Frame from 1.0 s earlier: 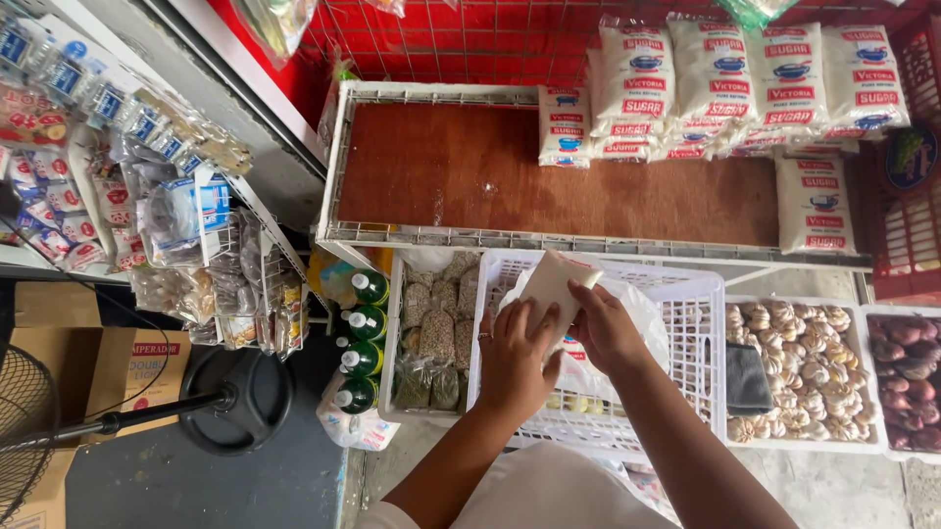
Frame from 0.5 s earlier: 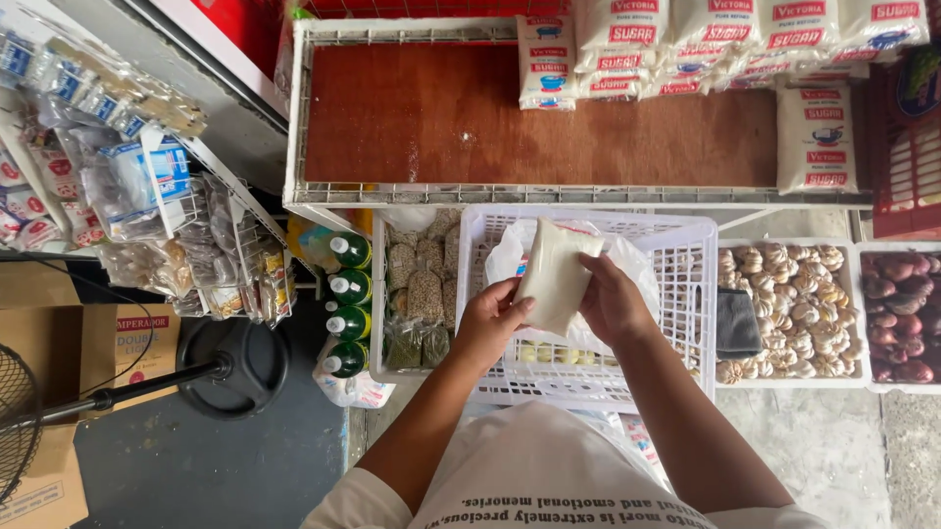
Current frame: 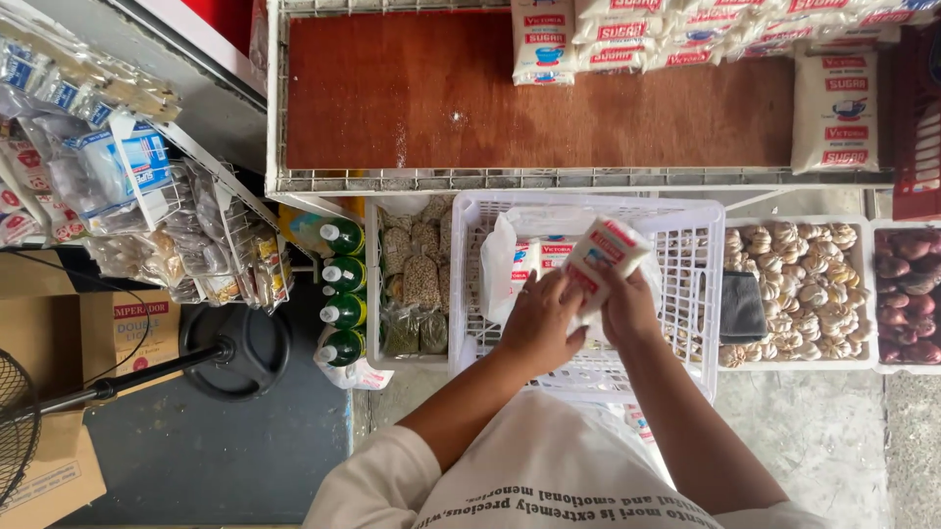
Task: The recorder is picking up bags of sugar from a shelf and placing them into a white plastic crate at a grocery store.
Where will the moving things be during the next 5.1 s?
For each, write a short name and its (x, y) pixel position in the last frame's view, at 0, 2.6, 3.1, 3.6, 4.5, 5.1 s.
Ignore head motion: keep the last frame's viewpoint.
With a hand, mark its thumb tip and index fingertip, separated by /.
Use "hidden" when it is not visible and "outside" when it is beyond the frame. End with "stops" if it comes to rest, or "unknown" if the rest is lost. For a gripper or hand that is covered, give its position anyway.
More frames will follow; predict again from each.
small Victoria sugar bag: (601, 264) hidden hidden hidden (540, 232) (540, 232)
small Victoria sugar bag: (543, 37) hidden hidden (501, 110) (519, 212) (528, 202)

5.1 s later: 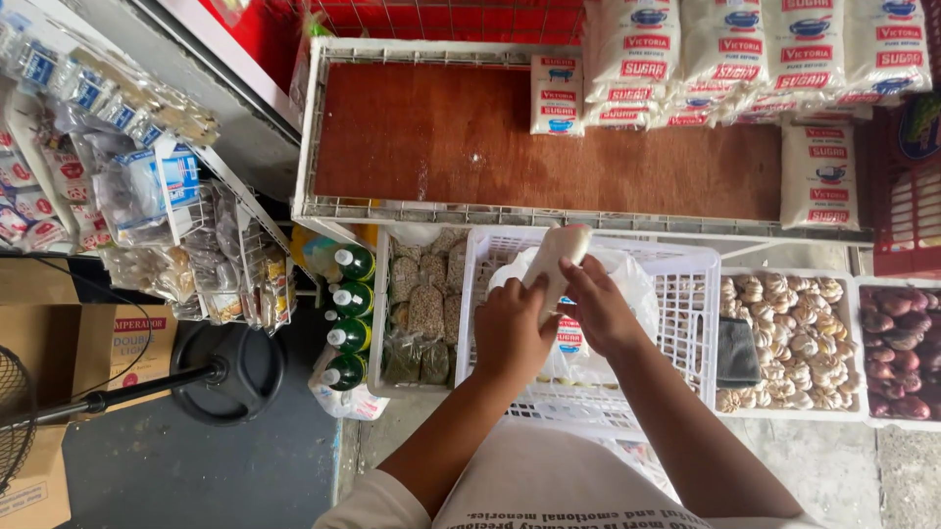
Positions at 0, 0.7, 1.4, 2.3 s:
small Victoria sugar bag: (556, 270) (567, 296) (605, 312) (608, 313)
left hand: (560, 322)/(543, 282) (554, 340)/(548, 324) (560, 349)/(573, 314) (530, 365)/(513, 351)
right hand: (570, 264)/(558, 260) (594, 288)/(576, 284) (611, 313)/(600, 306) (602, 324)/(633, 301)

